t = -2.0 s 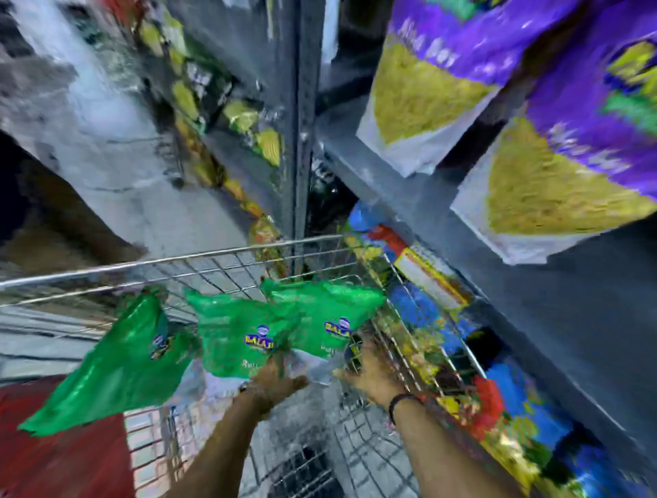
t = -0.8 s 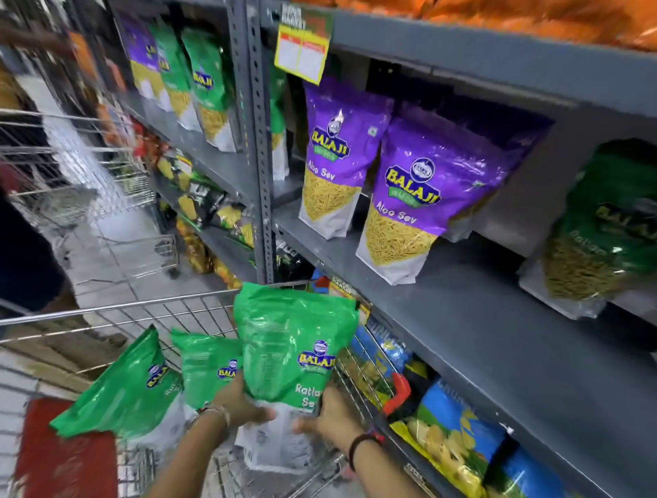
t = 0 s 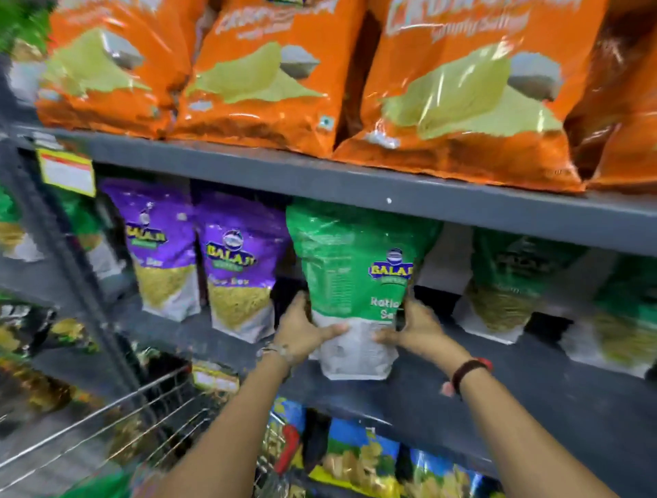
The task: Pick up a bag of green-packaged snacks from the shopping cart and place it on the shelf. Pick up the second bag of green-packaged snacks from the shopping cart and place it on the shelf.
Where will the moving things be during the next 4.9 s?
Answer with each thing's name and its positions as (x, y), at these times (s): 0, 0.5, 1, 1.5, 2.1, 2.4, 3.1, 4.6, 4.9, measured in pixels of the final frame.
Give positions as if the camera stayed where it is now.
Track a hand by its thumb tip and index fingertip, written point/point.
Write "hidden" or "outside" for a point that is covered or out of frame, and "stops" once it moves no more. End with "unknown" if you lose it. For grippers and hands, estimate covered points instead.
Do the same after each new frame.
green Balaji Ratlami Sev bag: (355, 287) (368, 289) (381, 297) (369, 302) (363, 291) (353, 294) stops
green Balaji Ratlami Sev bag: (103, 485) (103, 485) (103, 485) (103, 485) (103, 485) (103, 485) outside (455, 372) (503, 330)
left hand: (344, 330)/(322, 301) (360, 342)/(339, 303) (358, 332)/(345, 305) (341, 333)/(340, 302) (348, 332)/(324, 299) (280, 360)/(257, 332) outside (465, 445)/(427, 386) (508, 374)/(488, 331)
right hand: (368, 338)/(375, 297) (378, 347)/(387, 307) (376, 359)/(393, 316) (380, 349)/(398, 301) (361, 350)/(400, 311) (335, 374)/(347, 357) outside (475, 439)/(467, 402) (519, 378)/(523, 351)

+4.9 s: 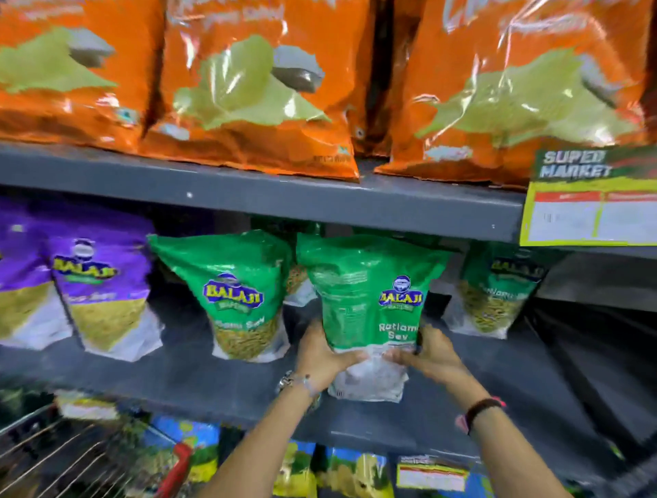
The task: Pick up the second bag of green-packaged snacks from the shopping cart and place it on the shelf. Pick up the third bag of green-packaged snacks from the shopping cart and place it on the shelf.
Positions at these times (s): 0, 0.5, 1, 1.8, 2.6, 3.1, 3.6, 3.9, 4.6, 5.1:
green Balaji Ratlami Sev bag: (370, 313) (375, 309) (378, 314) (375, 302) hidden hidden hidden hidden (391, 307) (391, 307)
green Balaji Ratlami Sev bag: outside outside outside outside outside outside outside outside (277, 363) (508, 336)
left hand: (368, 354)/(349, 316) (347, 326)/(317, 304) (371, 381)/(337, 310) (365, 361)/(346, 319) outside outside outside outside (251, 414)/(241, 388) (487, 346)/(475, 322)
right hand: (383, 356)/(389, 330) (373, 374)/(392, 340) (410, 347)/(417, 321) (378, 366)/(395, 324) outside outside outside outside (307, 437)/(332, 370) (515, 395)/(546, 340)

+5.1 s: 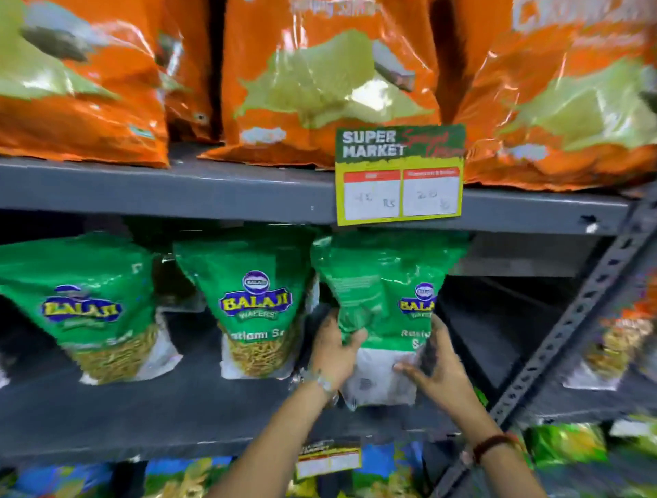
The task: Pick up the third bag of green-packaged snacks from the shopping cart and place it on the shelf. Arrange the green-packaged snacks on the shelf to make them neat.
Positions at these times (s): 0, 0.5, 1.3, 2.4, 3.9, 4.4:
green Balaji Ratlami Sev bag: (87, 308) (87, 308) (87, 308) (87, 308) (75, 302) (76, 308)
green Balaji Ratlami Sev bag: (385, 313) (388, 307) (382, 304) (416, 327) stops
left hand: (362, 326)/(354, 304) (373, 362)/(345, 312) (360, 359)/(333, 326) (296, 382)/(271, 376) (105, 387)/(82, 337) (117, 387)/(100, 340)
right hand: (391, 367)/(416, 312) (389, 373)/(402, 329) (396, 375)/(420, 322) (338, 405)/(344, 381) (125, 386)/(170, 323) (139, 386)/(166, 333)

